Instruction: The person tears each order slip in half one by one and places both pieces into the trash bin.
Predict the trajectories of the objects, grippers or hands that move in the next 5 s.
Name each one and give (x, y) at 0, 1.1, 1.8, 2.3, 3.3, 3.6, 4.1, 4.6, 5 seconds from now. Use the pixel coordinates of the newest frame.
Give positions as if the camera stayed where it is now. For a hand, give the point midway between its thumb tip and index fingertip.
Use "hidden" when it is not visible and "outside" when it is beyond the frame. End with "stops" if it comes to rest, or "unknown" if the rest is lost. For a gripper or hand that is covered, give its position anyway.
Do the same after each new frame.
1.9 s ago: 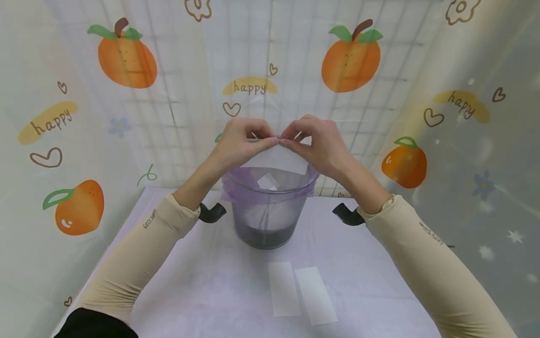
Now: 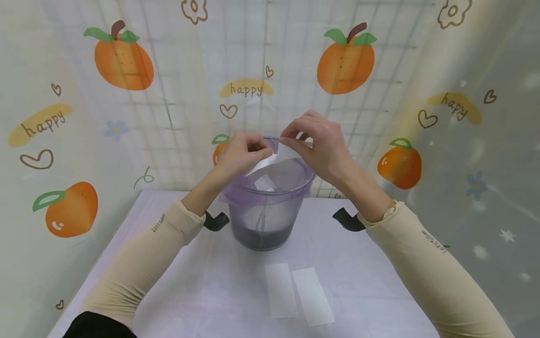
white paper order slip: (277, 155) (292, 168) hidden hidden hidden hidden hidden hidden hidden
left hand: (288, 155) (279, 140) (274, 144) (251, 145) (216, 155) (212, 156) (211, 159) (213, 168) (216, 180)
right hand: (299, 142) (309, 138) (318, 145) (346, 148) (381, 170) (379, 175) (373, 177) (376, 182) (374, 194)

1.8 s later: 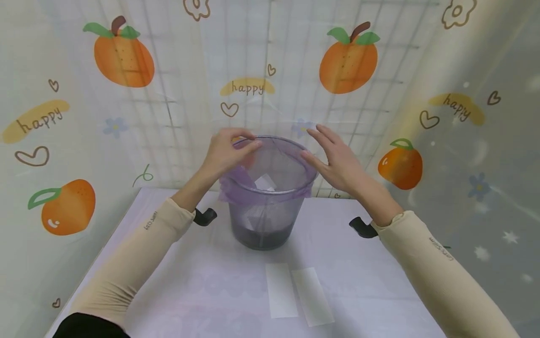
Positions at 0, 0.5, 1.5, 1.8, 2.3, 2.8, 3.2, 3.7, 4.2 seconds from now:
left hand: (276, 144) (252, 144) (217, 154) (213, 155) (212, 158) (214, 167) (216, 179) (219, 193) (223, 211)
right hand: (321, 144) (348, 148) (383, 170) (381, 176) (375, 177) (378, 182) (375, 194) (369, 211) (362, 227)

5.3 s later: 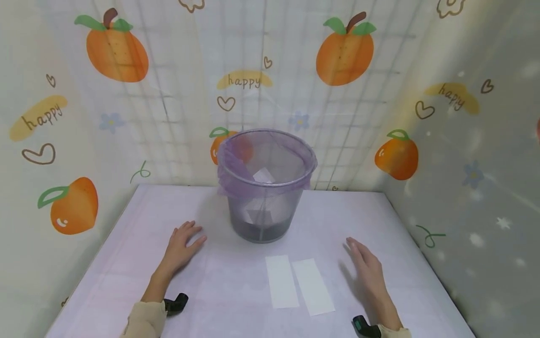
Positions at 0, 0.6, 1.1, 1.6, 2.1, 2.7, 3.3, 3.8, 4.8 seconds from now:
white paper order slip: (282, 281) (282, 281) (282, 281) (282, 281) (282, 281) (282, 283) (283, 284) (284, 283) (281, 299)
left hand: (223, 230) (236, 239) (252, 246) (269, 252) (286, 258) (294, 264) (294, 264) (291, 266) (298, 279)
right hand: (365, 239) (353, 244) (328, 253) (309, 270) (304, 278) (305, 275) (306, 274) (308, 262) (299, 278)

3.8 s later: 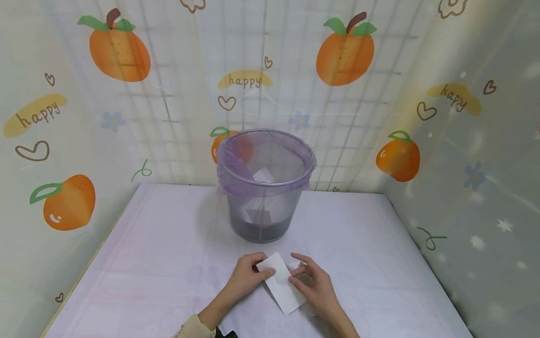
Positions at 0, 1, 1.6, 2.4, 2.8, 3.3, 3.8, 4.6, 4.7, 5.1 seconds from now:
white paper order slip: (282, 283) (278, 299) (277, 289) (275, 266) (276, 242) (276, 233) (281, 213) (281, 209) (282, 207) (282, 196)
left hand: (289, 265) (296, 279) (294, 273) (289, 248) (290, 235) (294, 218) (297, 199) (298, 193) (299, 191) (297, 178)
right hand: (306, 262) (297, 278) (297, 274) (294, 249) (296, 237) (301, 221) (305, 200) (307, 196) (307, 194) (304, 183)

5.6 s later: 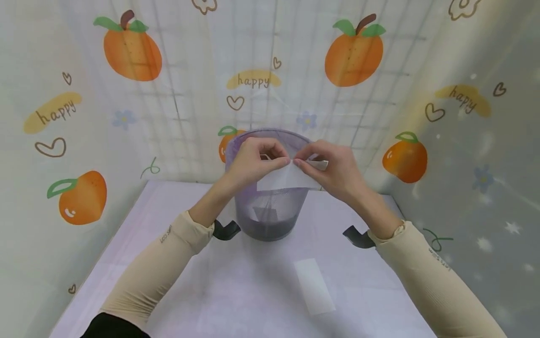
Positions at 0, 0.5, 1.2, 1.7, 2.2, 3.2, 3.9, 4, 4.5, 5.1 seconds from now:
white paper order slip: (290, 176) (289, 161) (286, 153) (287, 152) (286, 150) (287, 148) hidden hidden hidden hidden
left hand: (305, 162) (303, 148) (299, 138) (300, 138) (296, 149) (291, 145) (285, 141) (282, 141) (257, 139) (228, 148)
right hand: (313, 163) (310, 148) (306, 138) (308, 139) (307, 137) (315, 124) (333, 131) (339, 133) (363, 147) (375, 162)

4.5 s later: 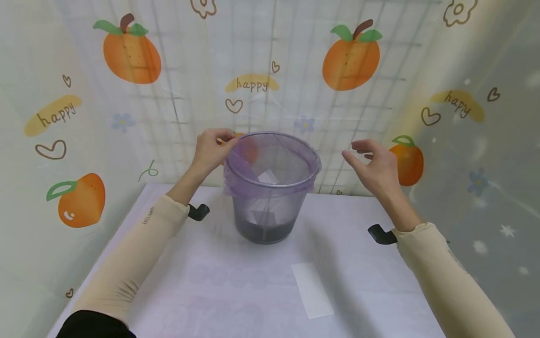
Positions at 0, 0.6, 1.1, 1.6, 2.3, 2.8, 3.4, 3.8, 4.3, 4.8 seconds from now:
left hand: (256, 142) (227, 150) (221, 156) (224, 168) (226, 186) (232, 203) (234, 220) (232, 224) (233, 225) (239, 228)
right hand: (361, 150) (372, 165) (371, 170) (368, 180) (360, 196) (355, 212) (346, 226) (345, 231) (326, 241) (317, 256)

